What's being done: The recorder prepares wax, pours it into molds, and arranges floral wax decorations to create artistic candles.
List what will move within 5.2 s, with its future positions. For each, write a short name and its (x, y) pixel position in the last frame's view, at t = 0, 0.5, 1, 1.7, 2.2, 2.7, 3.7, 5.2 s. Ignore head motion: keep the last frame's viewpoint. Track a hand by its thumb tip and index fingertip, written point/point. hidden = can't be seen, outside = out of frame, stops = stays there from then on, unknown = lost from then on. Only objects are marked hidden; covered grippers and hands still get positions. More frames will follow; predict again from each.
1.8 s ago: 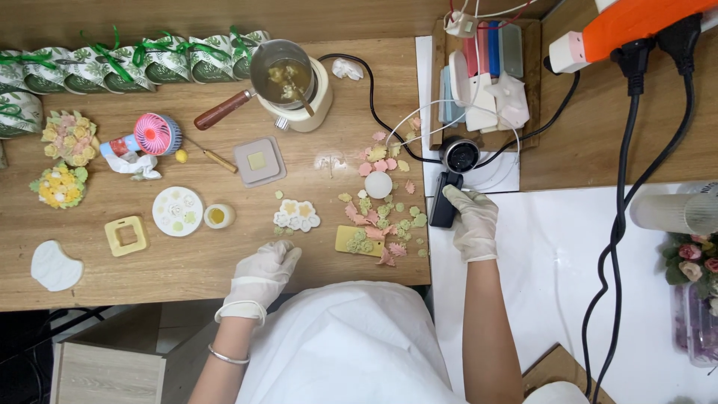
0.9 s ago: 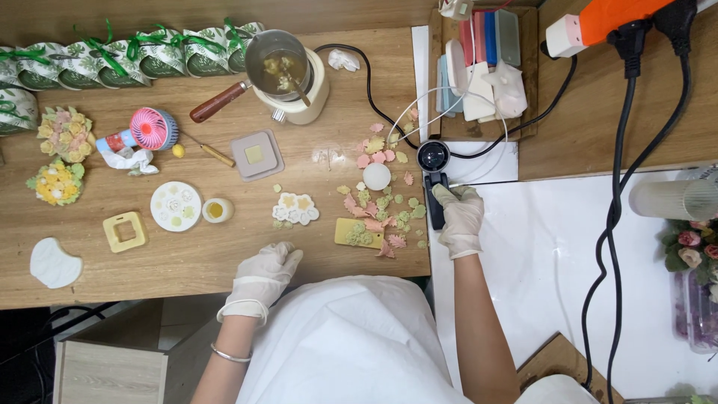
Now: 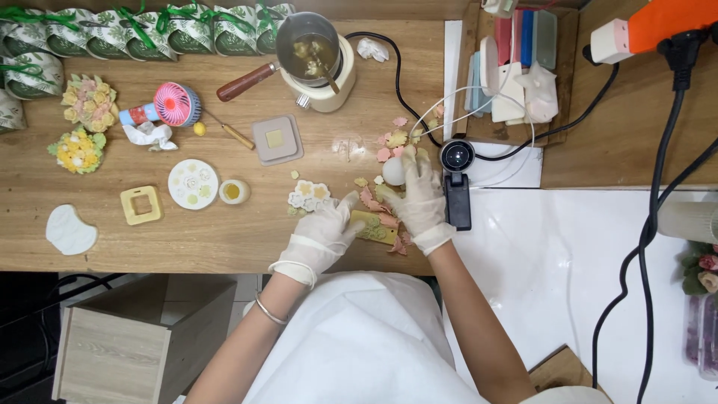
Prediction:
small white cylindrical mold: (395, 171) (434, 182) (410, 193) hidden hidden hidden hidden hidden
left hand: (359, 225)/(353, 197) (399, 225)/(365, 146) (425, 230)/(413, 160) unknown
right hand: (387, 185)/(411, 152) (453, 172)/(418, 162) (440, 174)/(414, 167) (425, 138)/(394, 149) outside unknown

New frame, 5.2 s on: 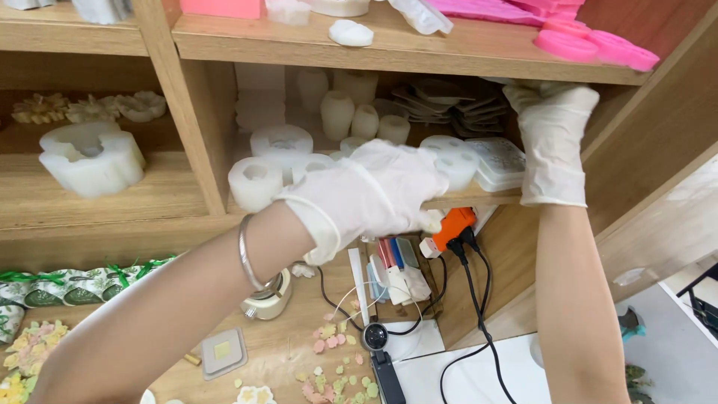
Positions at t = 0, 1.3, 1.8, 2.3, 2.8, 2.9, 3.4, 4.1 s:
round white multi-cavity mold: (451, 160) (449, 187) (432, 198) (451, 179) (535, 161) (542, 172) (525, 180) (441, 173)
lobed white multi-cavity mold: (357, 148) (357, 148) (357, 148) (392, 198) (417, 187) (429, 167) (426, 180) (426, 203)
left hand: (439, 232)/(452, 188) (346, 239)/(330, 163) (347, 242)/(329, 178) (398, 264)/(395, 205) (407, 212)/(402, 187) (426, 185)/(416, 178) (468, 201)/(464, 191) (371, 322)/(366, 302)
right hand: (558, 66)/(545, 56) (430, 205)/(474, 155) (409, 214)/(437, 166) (429, 200)/(462, 142) (545, 157)/(561, 127) (552, 166)/(569, 132) (528, 177)/(549, 136) (408, 189)/(454, 121)

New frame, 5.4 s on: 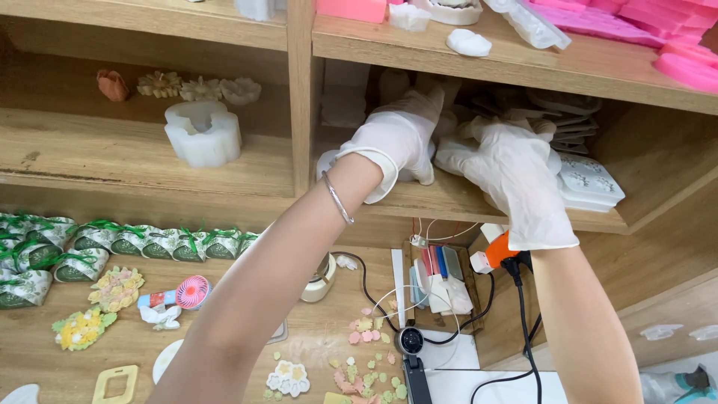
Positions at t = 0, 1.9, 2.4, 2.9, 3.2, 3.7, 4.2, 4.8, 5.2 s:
lobed white multi-cavity mold: (454, 155) (509, 197) stops
flat scalloped white mold: (342, 107) (342, 107) (342, 107) (334, 131) (328, 136) (338, 150) hidden hidden hidden
left hand: (432, 180)/(432, 92) (336, 381)/(342, 362) unknown
right hand: (440, 155)/(464, 133) (437, 387)/(441, 375) (354, 119)/(374, 75) (321, 82)/(322, 56) (337, 102)/(338, 78) (339, 157)/(347, 155) (365, 140)/(395, 145) (344, 79)/(352, 55) (351, 155)/(359, 114)

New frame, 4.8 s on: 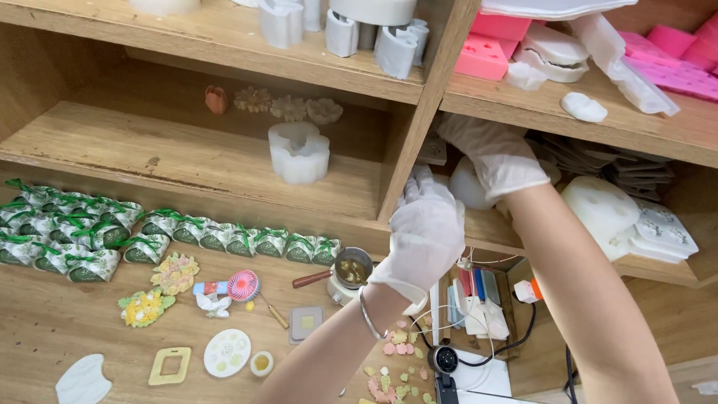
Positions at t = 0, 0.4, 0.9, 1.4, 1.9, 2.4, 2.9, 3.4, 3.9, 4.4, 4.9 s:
steel wax pot with wooden handle: (352, 267) (352, 267) (352, 267) (352, 267) (352, 267) (352, 267) (352, 267) (352, 267) (348, 284) (344, 277) (342, 277)
wooden stirring stick: (365, 300) (365, 300) (365, 300) (365, 300) (365, 300) (365, 300) (365, 300) (365, 300) (356, 281) (348, 276) (343, 278)
left hand: (460, 203)/(432, 185) (468, 210)/(435, 179) (470, 277)/(483, 242) outside outside outside outside (315, 352)/(286, 308) (337, 307)/(322, 322) (335, 306)/(325, 320) (335, 309)/(321, 327)
right hand: (432, 96)/(441, 74) (423, 165)/(432, 126) (447, 125)/(446, 98) outside outside outside outside (362, 336)/(393, 303) (358, 276)/(359, 279) (357, 289)/(361, 294) (355, 290)/(358, 304)

